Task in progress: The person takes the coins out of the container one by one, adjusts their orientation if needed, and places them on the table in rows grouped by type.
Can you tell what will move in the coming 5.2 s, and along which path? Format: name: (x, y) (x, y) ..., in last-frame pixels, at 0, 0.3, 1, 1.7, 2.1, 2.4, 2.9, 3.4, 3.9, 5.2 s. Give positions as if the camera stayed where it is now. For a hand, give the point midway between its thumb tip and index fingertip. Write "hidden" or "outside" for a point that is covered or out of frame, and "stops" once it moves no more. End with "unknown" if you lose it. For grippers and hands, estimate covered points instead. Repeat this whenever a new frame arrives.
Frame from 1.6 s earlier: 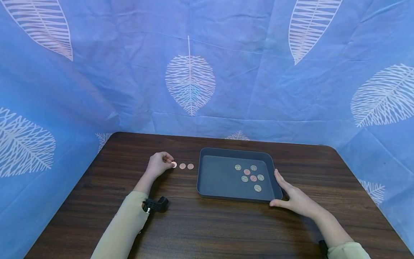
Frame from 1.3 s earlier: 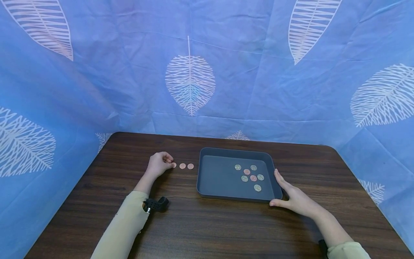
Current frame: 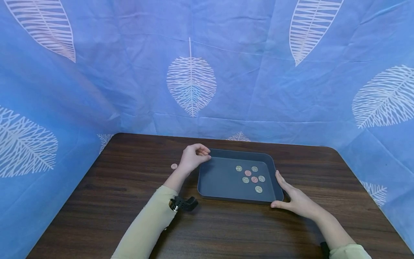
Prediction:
left hand: (215, 155) (234, 157) (251, 166) (253, 172) (253, 176) (253, 178) (252, 179) (252, 180) (252, 180) (252, 170)

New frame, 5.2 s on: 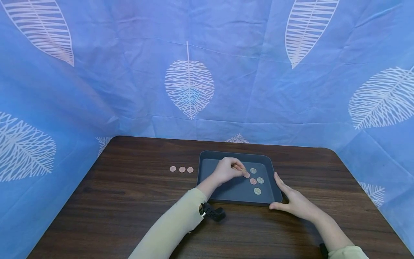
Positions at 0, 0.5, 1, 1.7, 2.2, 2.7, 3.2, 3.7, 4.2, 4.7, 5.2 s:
silver coin: hidden (226, 166) (212, 165) (194, 168) (189, 172) (188, 176) stops
left hand: (250, 172) (232, 165) (218, 165) (201, 167) (196, 172) (195, 176) (195, 177) (195, 177) (195, 176) (195, 166) (208, 159)

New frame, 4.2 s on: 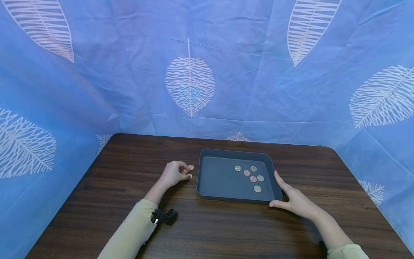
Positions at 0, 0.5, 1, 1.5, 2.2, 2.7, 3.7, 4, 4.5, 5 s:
left hand: (195, 174) (195, 164) (208, 157) (231, 158) (244, 160) (246, 160) (245, 166) stops

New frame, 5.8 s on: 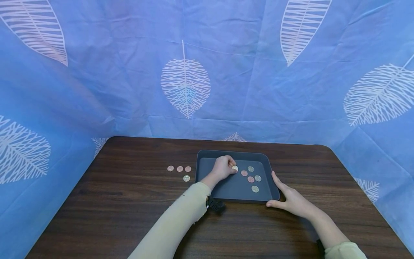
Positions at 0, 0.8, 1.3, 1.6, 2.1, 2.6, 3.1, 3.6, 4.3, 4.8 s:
silver coin: (235, 169) (235, 168) (235, 168) (237, 167) (232, 165) (221, 162) (212, 162) (202, 162) (190, 165) (186, 167)
left hand: (241, 169) (241, 168) (242, 167) (244, 166) (239, 163) (228, 160) (218, 159) (208, 160) (196, 163) (192, 165)

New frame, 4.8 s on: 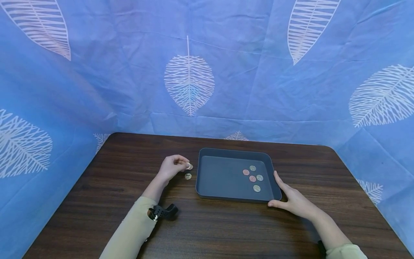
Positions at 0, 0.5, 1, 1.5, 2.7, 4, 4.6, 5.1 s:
silver coin: (188, 165) (183, 169) (180, 171) (179, 173) stops
left hand: (194, 163) (189, 167) (187, 170) (185, 170) (183, 166) (201, 164) (214, 162) (232, 159)

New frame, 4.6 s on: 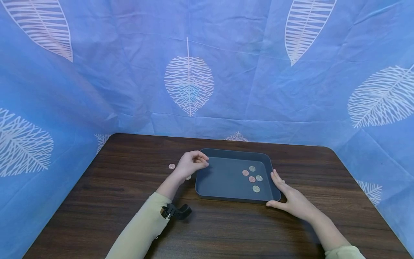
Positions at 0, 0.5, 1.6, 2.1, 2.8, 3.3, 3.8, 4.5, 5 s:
left hand: (213, 162) (231, 159) (248, 160) (249, 162) (249, 167) (250, 170) (250, 171) stops

